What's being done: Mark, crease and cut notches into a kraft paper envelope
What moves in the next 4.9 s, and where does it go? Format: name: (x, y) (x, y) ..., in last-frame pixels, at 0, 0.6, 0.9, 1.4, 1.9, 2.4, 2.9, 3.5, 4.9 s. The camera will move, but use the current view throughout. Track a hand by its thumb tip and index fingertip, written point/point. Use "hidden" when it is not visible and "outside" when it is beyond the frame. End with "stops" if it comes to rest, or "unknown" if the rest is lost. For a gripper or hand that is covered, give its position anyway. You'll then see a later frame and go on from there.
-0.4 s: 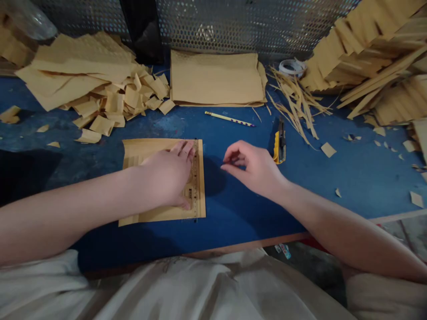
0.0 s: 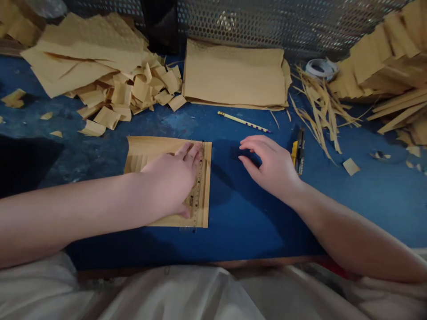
right hand: (245, 155)/(238, 152) (216, 201)/(213, 195) (209, 202)/(213, 185) (213, 201)/(207, 188) (214, 199)/(207, 188) (214, 200)/(206, 187) (215, 199)/(208, 188) (215, 200)/(208, 188) (231, 156)/(226, 145)

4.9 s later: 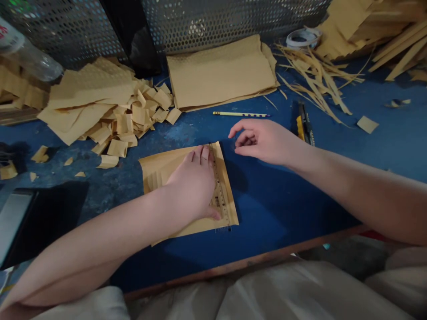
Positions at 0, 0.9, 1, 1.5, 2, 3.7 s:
left hand: (215, 217)/(211, 155) (219, 218)/(213, 160) (219, 218)/(214, 160) (219, 218)/(211, 163) (221, 217)/(212, 162) (220, 216)/(217, 173)
right hand: (238, 150)/(229, 141) (223, 151)/(220, 144) (219, 151)/(219, 142) (213, 139)/(212, 138) (213, 140)/(216, 144) (221, 163)/(223, 168)

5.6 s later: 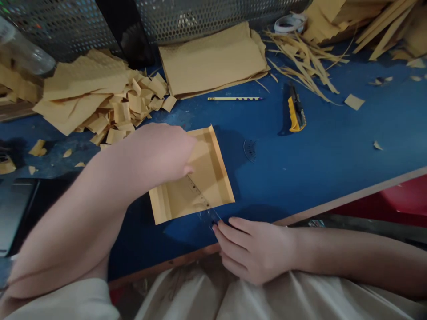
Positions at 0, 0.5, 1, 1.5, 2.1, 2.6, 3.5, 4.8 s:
clear plastic ruler: (196, 190) (247, 145) (220, 161) (213, 163) (211, 164) (211, 164) (213, 168) (213, 170)
small clear plastic protractor piece: (250, 149) (250, 149) (250, 149) (250, 149) (250, 149) (250, 149) (250, 149) (223, 143)
right hand: (221, 255)/(218, 245) (269, 181)/(271, 192) (229, 198)/(225, 192) (217, 210)/(215, 190) (222, 203)/(216, 189) (223, 203)/(215, 187) (247, 156)/(251, 139) (222, 146)/(232, 147)

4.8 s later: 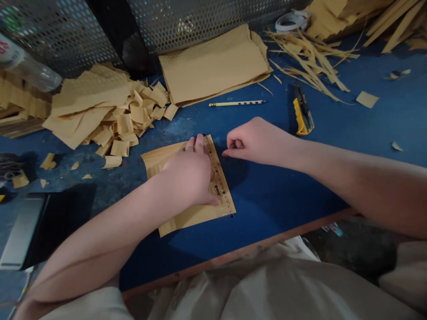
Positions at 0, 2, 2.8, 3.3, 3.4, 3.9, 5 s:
clear plastic ruler: (218, 178) (211, 180) (209, 180) (209, 178) (207, 181) (215, 178) (214, 177)
small clear plastic protractor piece: (227, 149) hidden (235, 127) stops
left hand: (215, 203)/(205, 145) (205, 205)/(203, 148) (201, 204)/(199, 148) (199, 202)/(199, 151) (202, 202)/(198, 150) (210, 206)/(204, 147) (209, 204)/(204, 146)
right hand: (225, 153)/(236, 154) (243, 136)/(236, 141) (225, 194)/(215, 190) (227, 189)/(225, 183) (227, 183)/(227, 181) (223, 189)/(220, 176) (222, 190)/(219, 175)

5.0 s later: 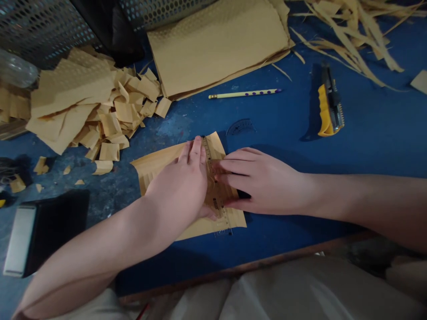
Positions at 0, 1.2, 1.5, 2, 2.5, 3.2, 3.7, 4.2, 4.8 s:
left hand: (208, 214)/(203, 148) (210, 213)/(203, 148) (210, 214)/(203, 146) (212, 215)/(202, 152) (213, 215)/(205, 146) (215, 217)/(206, 149) (215, 217)/(206, 153) (217, 217)/(207, 156) (216, 218)/(209, 161)
right hand: (221, 202)/(219, 184) (222, 200)/(221, 184) (222, 201)/(220, 183) (225, 183)/(220, 170) (238, 135)/(233, 133) (236, 136)/(224, 138) (224, 149)/(222, 138) (205, 136)/(211, 131) (206, 139)/(207, 139)

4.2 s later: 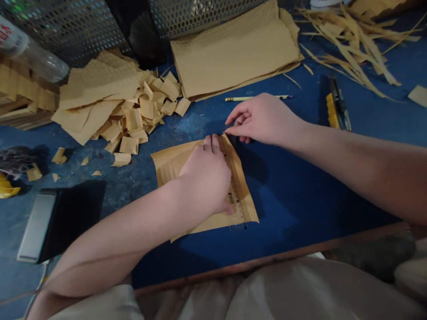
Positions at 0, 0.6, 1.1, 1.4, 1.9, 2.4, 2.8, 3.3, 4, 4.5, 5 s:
clear plastic ruler: (232, 184) (233, 186) (233, 186) (233, 187) (233, 190) (231, 194) (231, 193) (230, 194) (230, 194) (229, 194) (232, 189)
left hand: (231, 212)/(221, 153) (229, 212)/(222, 159) (227, 211)/(222, 152) (231, 211)/(221, 157) (231, 210)/(222, 160) (229, 209)/(221, 148) (228, 201)/(222, 146) (226, 198)/(224, 145) (227, 203)/(222, 146) (227, 202)/(223, 146) (230, 210)/(222, 163)
right hand: (222, 134)/(228, 129) (224, 136)/(224, 136) (228, 148)/(229, 148) (232, 159)/(235, 161) (235, 177)/(238, 178) (238, 196)/(247, 196) (241, 210)/(250, 211) (235, 210)/(250, 205) (239, 221)/(251, 219) (238, 215)/(251, 213) (228, 173)/(238, 164)

